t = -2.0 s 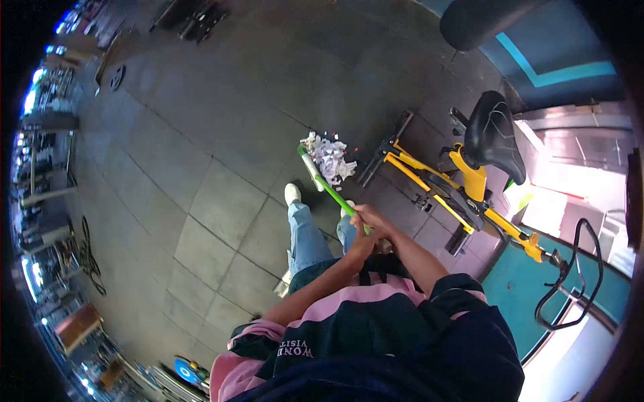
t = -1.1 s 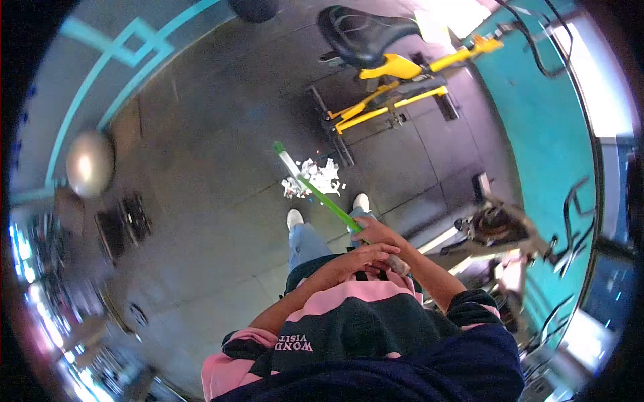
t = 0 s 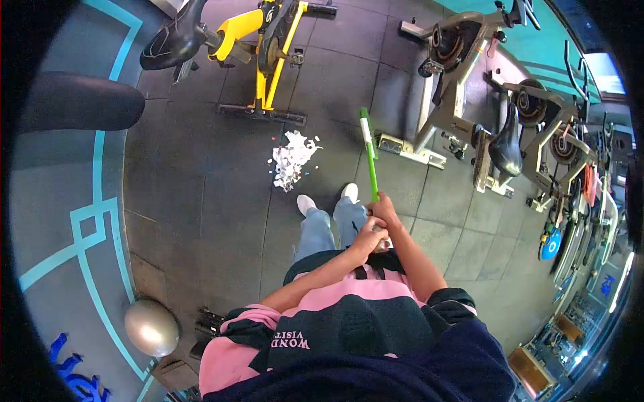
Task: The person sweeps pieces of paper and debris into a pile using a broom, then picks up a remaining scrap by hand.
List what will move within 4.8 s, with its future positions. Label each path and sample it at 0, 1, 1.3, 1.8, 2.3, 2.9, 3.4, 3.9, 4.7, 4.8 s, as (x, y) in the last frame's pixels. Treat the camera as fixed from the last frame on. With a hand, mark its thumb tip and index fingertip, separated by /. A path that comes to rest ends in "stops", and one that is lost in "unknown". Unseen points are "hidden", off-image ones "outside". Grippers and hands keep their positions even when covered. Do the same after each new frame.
green and white broom: (372, 173) (303, 184) (312, 188) (300, 194) (251, 195) (260, 206) (225, 201) (271, 213) (268, 212) (278, 213)
pile of paper scraps and debris: (293, 158) (285, 162) (282, 159) (282, 159) (249, 162) (239, 165) (225, 169) stops
left hand: (388, 234)/(386, 226) (318, 238)/(311, 225) (328, 259)/(313, 239) (299, 249)/(290, 231) (269, 254)/(255, 234) (261, 258)/(255, 240) (236, 260)/(225, 239) (272, 271)/(265, 248) (269, 280)/(259, 255) (273, 274)/(267, 251)
right hand: (370, 207)/(375, 195) (305, 218)/(309, 212) (312, 228)/(318, 217) (293, 224)/(300, 218) (252, 227)/(263, 214) (261, 231)/(265, 227) (228, 230)/(237, 218) (269, 241)/(275, 233) (265, 246)/(274, 235) (271, 242)/(280, 234)

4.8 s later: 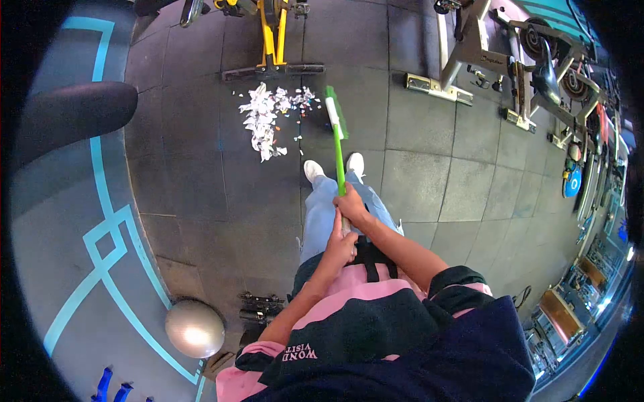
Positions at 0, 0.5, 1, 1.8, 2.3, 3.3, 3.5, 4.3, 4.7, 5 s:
green and white broom: (339, 161) (290, 160) (337, 138) (285, 147) (295, 136) (280, 151) (289, 152) (293, 153) (291, 160) (309, 150)
pile of paper scraps and debris: (264, 118) (259, 122) (252, 115) (246, 113) (249, 116) (250, 118) (250, 118) (250, 118) (258, 119) (258, 117)
left hand: (354, 235)/(337, 208) (319, 224)/(300, 201) (348, 210)/(333, 183) (325, 236)/(302, 209) (317, 192)/(310, 175) (320, 228)/(294, 202) (322, 244)/(297, 213) (330, 245)/(304, 215) (333, 225)/(308, 202) (357, 233)/(328, 205)
right hand: (334, 199)/(340, 188) (297, 192)/(302, 183) (335, 173)/(343, 165) (301, 194)/(303, 178) (303, 168)/(309, 160) (295, 194)/(300, 177) (300, 202)/(307, 180) (305, 203)/(312, 182) (304, 194)/(308, 183) (325, 193)/(330, 170)

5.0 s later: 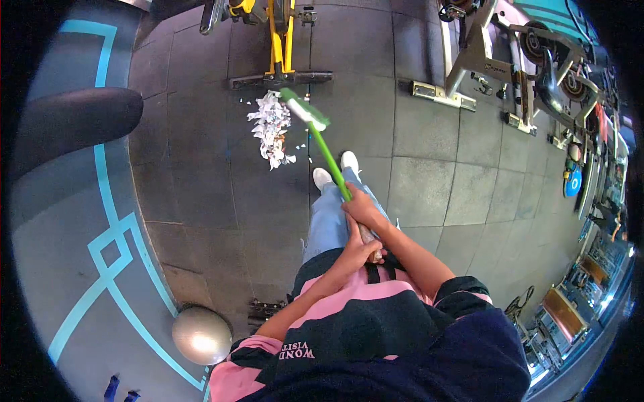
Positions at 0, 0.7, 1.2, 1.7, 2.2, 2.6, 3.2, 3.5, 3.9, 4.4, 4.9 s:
green and white broom: (330, 161) (297, 145) (277, 158) (281, 174) (299, 170) (270, 179) (298, 200) (276, 190) (281, 194) (272, 197) (268, 189)
pile of paper scraps and debris: (272, 126) (272, 126) (272, 126) (261, 128) (255, 129) (250, 135) (249, 138) (258, 138) (255, 138) (255, 138) (239, 142)
left hand: (380, 241)/(350, 215) (298, 205)/(291, 186) (298, 247)/(278, 215) (298, 242)/(284, 217) (309, 257)/(294, 224) (291, 258)/(274, 229) (287, 273)/(282, 239) (283, 262)/(273, 234) (282, 286)/(272, 251) (276, 266)/(267, 239) (284, 280)/(269, 246)
right hand: (345, 203)/(349, 180) (294, 174)/(302, 168) (286, 204)/(294, 187) (284, 209)/(292, 199) (298, 212)/(312, 193) (275, 219)/(285, 202) (285, 228)/(294, 219) (269, 224)/(277, 212) (270, 239)/(283, 222) (267, 229)/(272, 221) (272, 231)/(282, 213)

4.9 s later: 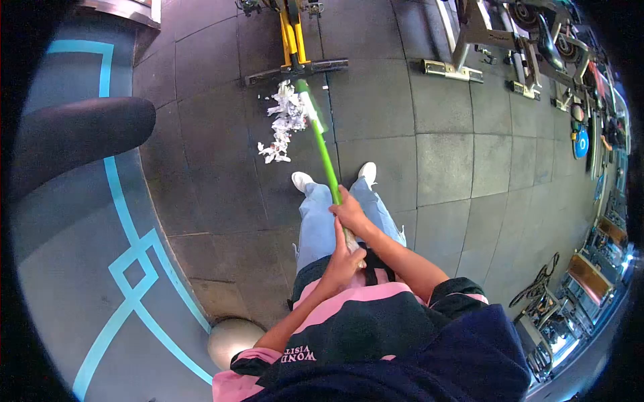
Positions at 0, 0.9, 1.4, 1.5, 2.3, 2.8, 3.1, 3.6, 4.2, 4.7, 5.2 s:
green and white broom: (326, 161) (289, 159) (327, 124) (318, 123) (349, 118) (294, 135) (325, 141) (287, 156) (296, 172) (248, 174) (290, 180)
pile of paper scraps and debris: (286, 119) (253, 125) (260, 111) (260, 111) (260, 111) (257, 114) (257, 115) (255, 121) (252, 124) (243, 126) (264, 119)
left hand: (362, 251)/(337, 220) (328, 238)/(301, 211) (336, 178)/(326, 159) (334, 181)/(324, 164) (361, 173)/(349, 155) (337, 210)/(311, 187) (348, 224)/(327, 198) (312, 229)/(292, 203) (306, 241)/(294, 213) (282, 248)/(262, 222) (300, 245)/(290, 218)
right hand: (332, 207)/(339, 187) (300, 200)/(306, 185) (327, 154)/(334, 148) (322, 158)/(329, 150) (351, 150)/(360, 140) (313, 178)/(315, 162) (333, 187)/(341, 173) (297, 195)/(303, 179) (294, 208)/(303, 198) (261, 214)/(269, 195) (290, 211)/(292, 207)

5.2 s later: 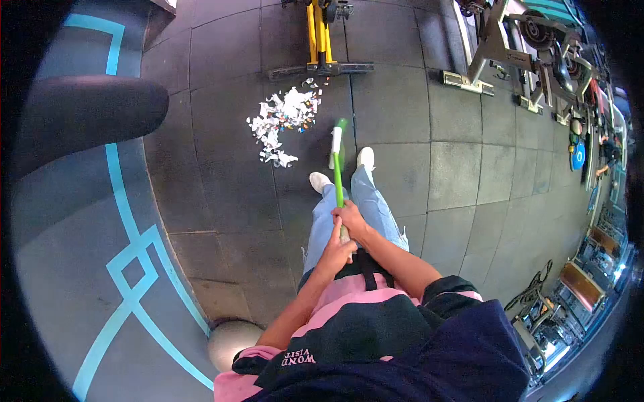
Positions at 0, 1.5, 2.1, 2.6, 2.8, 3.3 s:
green and white broom: (338, 179) (305, 137) (294, 148) stops
small pale paper scrap: hidden (354, 114) (354, 115) (335, 102) (319, 93) hidden
left hand: (354, 245)/(340, 217) (275, 154)/(262, 149) (255, 175)/(245, 169) (254, 175)/(243, 169) stops
right hand: (332, 210)/(333, 207) (354, 126)/(357, 124) (357, 115)/(359, 112) (346, 101)/(344, 102) (352, 108)/(351, 104) (354, 115)/(354, 113)

